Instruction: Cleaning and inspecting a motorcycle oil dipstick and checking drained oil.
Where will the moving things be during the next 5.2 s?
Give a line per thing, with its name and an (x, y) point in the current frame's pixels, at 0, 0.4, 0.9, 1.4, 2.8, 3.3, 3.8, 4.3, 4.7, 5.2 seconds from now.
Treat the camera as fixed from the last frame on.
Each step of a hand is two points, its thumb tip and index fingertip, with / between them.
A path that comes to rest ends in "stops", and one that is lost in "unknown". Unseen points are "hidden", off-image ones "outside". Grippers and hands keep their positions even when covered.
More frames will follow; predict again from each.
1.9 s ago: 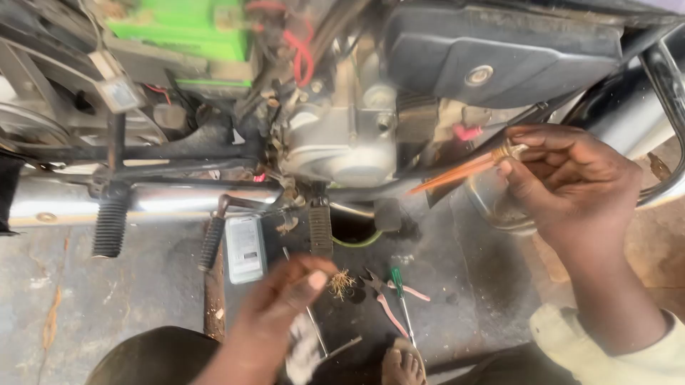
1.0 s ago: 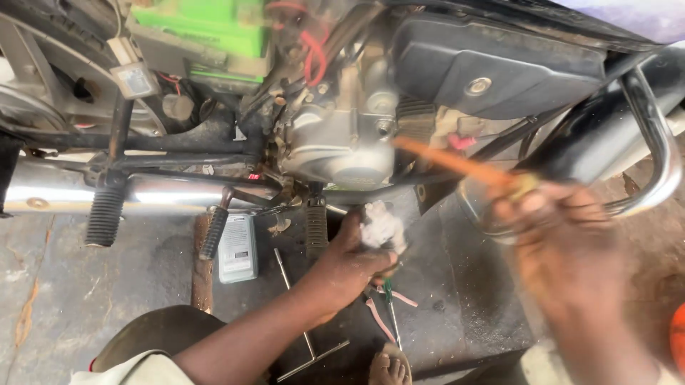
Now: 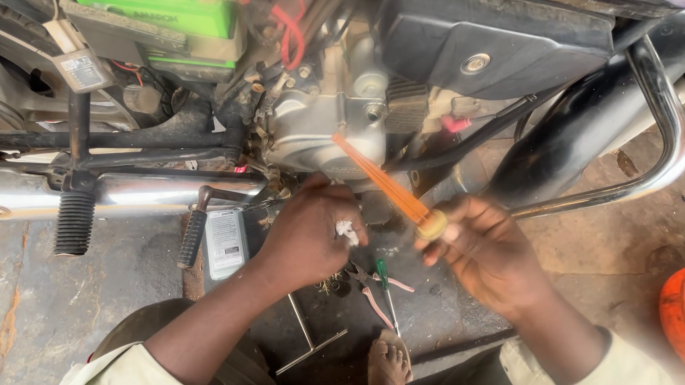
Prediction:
orange oil dipstick: (391, 187) (377, 200) (405, 174) (410, 174) (390, 178) (387, 180) (383, 188) (380, 198) (364, 182) (327, 223)
white cotton rag: (346, 232) (373, 269) (376, 257) (379, 263) (380, 268) (383, 277) (375, 282) (371, 284) (373, 281) (362, 323)
left hand: (356, 242)/(369, 236) (412, 264)/(418, 224) (404, 244)/(400, 220) (402, 244)/(400, 222) (400, 244)/(401, 210) (401, 251)/(403, 219) (399, 252)/(400, 231) (396, 262)/(399, 226) (385, 257)/(390, 233) (385, 290)/(396, 250)
right hand: (454, 229)/(442, 228) (416, 240)/(410, 223) (403, 244)/(395, 219) (407, 240)/(397, 224) (400, 238)/(397, 222) (403, 236)/(397, 223) (398, 250)/(395, 227) (395, 251)/(393, 229) (394, 243)/(386, 228) (414, 243)/(409, 247)

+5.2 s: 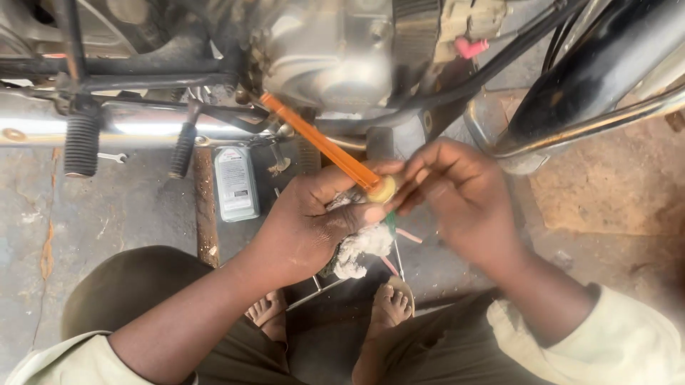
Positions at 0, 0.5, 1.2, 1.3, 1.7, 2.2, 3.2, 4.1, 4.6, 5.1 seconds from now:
orange oil dipstick: (330, 150) (209, 147) (203, 252) (183, 258) (146, 276) (235, 215) (273, 177) (297, 182) (310, 184) (375, 157)
white cotton rag: (360, 246) (293, 272) (251, 313) (233, 316) (206, 317) (262, 280) (284, 230) (295, 227) (301, 226) (366, 248)
green plastic cup: hidden (380, 195) (401, 218) (394, 215) (417, 206) (506, 240) (562, 333) outside outside hidden
left hand: (383, 216)/(396, 180) (281, 229)/(295, 207) (241, 284)/(241, 267) (222, 289)/(225, 270) (197, 280)/(201, 262) (267, 250)/(276, 233) (293, 215)/(301, 194) unknown
right hand: (415, 178)/(409, 180) (465, 259)/(453, 250) (414, 236)/(409, 236) (409, 234)/(405, 233) (420, 236)/(416, 234) (490, 271)/(487, 265) (509, 360)/(519, 364) outside outside (638, 296)/(651, 272)

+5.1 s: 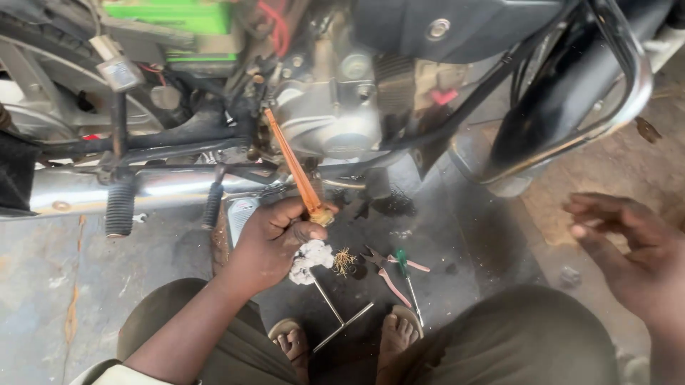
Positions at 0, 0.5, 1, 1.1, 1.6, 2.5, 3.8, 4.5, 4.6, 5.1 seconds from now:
orange oil dipstick: (296, 169) (259, 173) (303, 156) (304, 156) (320, 158) (323, 160) (316, 155) (327, 163) (327, 167) (323, 160)
white cotton rag: (310, 260) (308, 253) (317, 257) (315, 255) (321, 259) (324, 270) (320, 267) (324, 275) (325, 277) (338, 278)
left hand: (325, 228)/(332, 210) (318, 218)/(318, 188) (328, 220)/(330, 209) (330, 221)/(331, 211) (343, 226)/(343, 214) (344, 233)/(347, 224) (338, 228)/(342, 219) (345, 238)/(349, 228) (346, 240)/(351, 230) (346, 228)/(357, 218)
right hand: (571, 234)/(576, 209) (336, 210)/(319, 184) (345, 215)/(336, 204) (344, 217)/(337, 204) (354, 218)/(343, 210) (357, 221)/(356, 215) (355, 217)/(350, 212) (359, 223)/(358, 221) (360, 223)/(360, 222) (361, 218)/(355, 213)

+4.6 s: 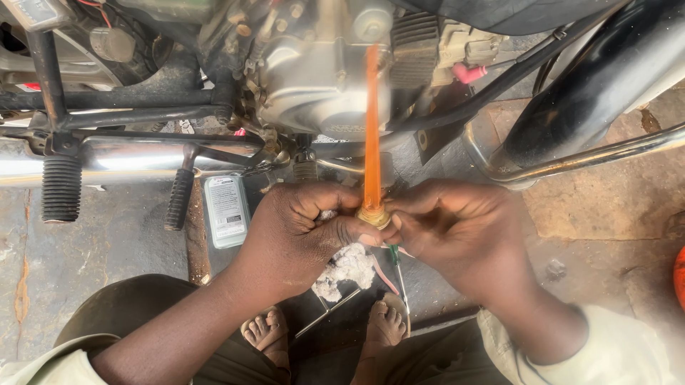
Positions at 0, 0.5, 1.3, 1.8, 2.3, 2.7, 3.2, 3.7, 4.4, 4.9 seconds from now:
orange oil dipstick: (371, 141) (368, 132) (371, 146) (368, 141) (343, 152) (357, 157) (352, 162) (357, 140) (352, 145) (353, 156)
white cotton rag: (344, 268) (357, 272) (355, 263) (347, 273) (353, 269) (353, 271) (348, 277) (359, 271) (355, 271) (349, 277)
left hand: (377, 232)/(383, 221) (379, 218)/(390, 207) (382, 223)/(381, 198) (375, 229)/(383, 209) (379, 224)/(386, 188) (381, 227)/(378, 208) (378, 230)/(378, 216) (380, 219)/(389, 189) (385, 228)/(381, 208) (383, 235)/(378, 216)
right hand: (395, 215)/(394, 213) (396, 209)/(392, 203) (390, 214)/(383, 198) (396, 214)/(386, 204) (409, 217)/(401, 203) (394, 221)/(392, 205) (399, 215)/(396, 208) (400, 206)/(396, 194) (392, 218)/(387, 199) (394, 228)/(392, 215)

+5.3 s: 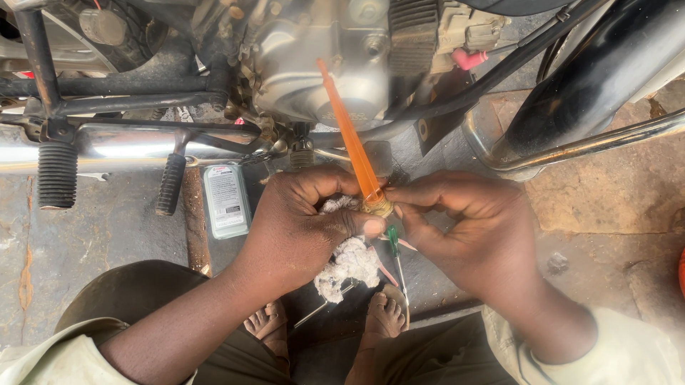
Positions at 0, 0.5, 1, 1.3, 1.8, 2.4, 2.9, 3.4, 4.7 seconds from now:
orange oil dipstick: (351, 142) (355, 127) (349, 120) (358, 128) (353, 133) (348, 132) (326, 129) (342, 100) (375, 120)
white cotton rag: (347, 266) (348, 258) (359, 251) (358, 255) (351, 265) (348, 267) (334, 281) (345, 237) (341, 245)
left hand: (381, 224)/(377, 203) (369, 199)/(387, 168) (378, 206)/(381, 160) (383, 212)/(381, 164) (380, 223)/(383, 177) (374, 221)/(380, 175) (356, 222)/(365, 177) (363, 189)/(372, 164) (375, 202)/(387, 182)
right hand: (397, 209)/(396, 199) (438, 179)/(431, 203) (388, 195)/(385, 171) (388, 201)/(385, 184) (389, 206)/(385, 195) (387, 208)/(383, 196) (387, 212)/(371, 198) (378, 198)/(373, 166) (395, 188)/(389, 180)

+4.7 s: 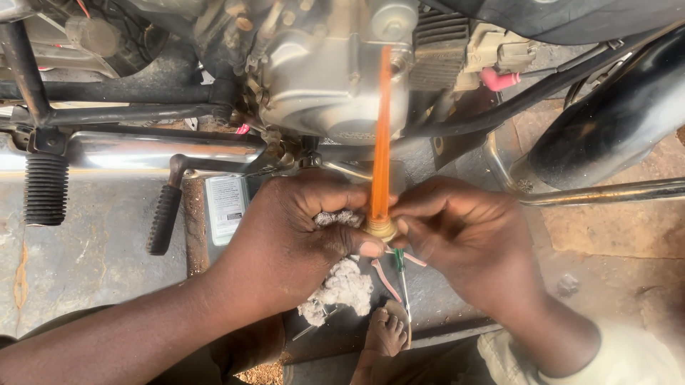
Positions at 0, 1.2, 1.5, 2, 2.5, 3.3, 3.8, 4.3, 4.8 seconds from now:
orange oil dipstick: (382, 150) (368, 147) (366, 147) (368, 152) (397, 155) (387, 147) (404, 145) (360, 146) (471, 256)
white cotton rag: (338, 290) (343, 295) (341, 298) (343, 301) (343, 302) (338, 297) (358, 294) (346, 290) (348, 297)
left hand: (377, 242)/(393, 221) (387, 246)/(389, 222) (386, 248)/(390, 225) (387, 250)/(393, 229) (396, 262)/(388, 240) (383, 253)/(388, 224) (381, 230)/(397, 206) (375, 235)/(388, 204) (393, 259)/(390, 230)
right hand: (401, 224)/(395, 215) (401, 238)/(395, 220) (397, 240)/(394, 224) (400, 239)/(399, 229) (400, 244)/(394, 237) (405, 236)/(398, 223) (398, 216)/(402, 213) (408, 231)/(397, 211) (400, 245)/(389, 217)

